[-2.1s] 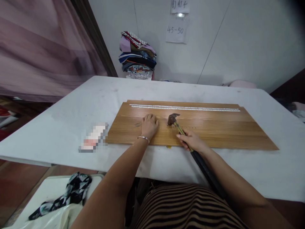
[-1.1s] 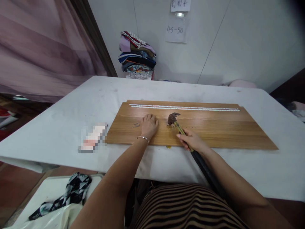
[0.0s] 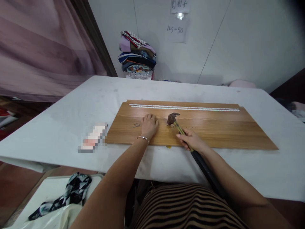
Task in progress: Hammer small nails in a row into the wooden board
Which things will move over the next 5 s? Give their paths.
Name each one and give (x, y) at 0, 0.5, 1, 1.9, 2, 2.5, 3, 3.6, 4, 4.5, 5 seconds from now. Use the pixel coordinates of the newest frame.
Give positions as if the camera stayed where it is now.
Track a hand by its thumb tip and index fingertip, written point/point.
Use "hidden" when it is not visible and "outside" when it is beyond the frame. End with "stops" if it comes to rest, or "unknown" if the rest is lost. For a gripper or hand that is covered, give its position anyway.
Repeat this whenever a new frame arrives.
claw hammer with black grip: (192, 149) (191, 150) (196, 152) (196, 152) (196, 152) (196, 152) (195, 152) (196, 152) (196, 151) (196, 151) (181, 139)
left hand: (157, 120)/(157, 119) (157, 120)/(157, 119) (157, 121)/(157, 119) (157, 120)/(157, 119) (157, 120)/(157, 119) (157, 120)/(157, 119) (157, 120)/(157, 119) (157, 120)/(157, 119) (157, 120)/(156, 119) (157, 121)/(157, 118) (176, 115)/(178, 117)
right hand: (177, 136)/(182, 137) (176, 136)/(181, 137) (181, 137)/(186, 139) (181, 137)/(186, 139) (181, 137)/(186, 138) (181, 137)/(185, 139) (180, 137)/(185, 139) (180, 137)/(185, 139) (180, 137)/(186, 139) (180, 137)/(186, 139) (174, 127)/(173, 122)

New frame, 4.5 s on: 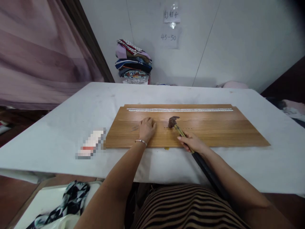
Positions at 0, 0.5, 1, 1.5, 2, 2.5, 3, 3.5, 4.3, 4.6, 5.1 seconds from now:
claw hammer with black grip: (193, 151) (178, 140) (153, 149) (160, 151) stops
left hand: (154, 123)/(154, 121) (172, 117)/(174, 119) (165, 121)/(166, 125) (175, 125)/(174, 130) stops
right hand: (177, 138)/(182, 140) (170, 129)/(169, 124) (197, 122)/(194, 118) (200, 120)/(200, 118) stops

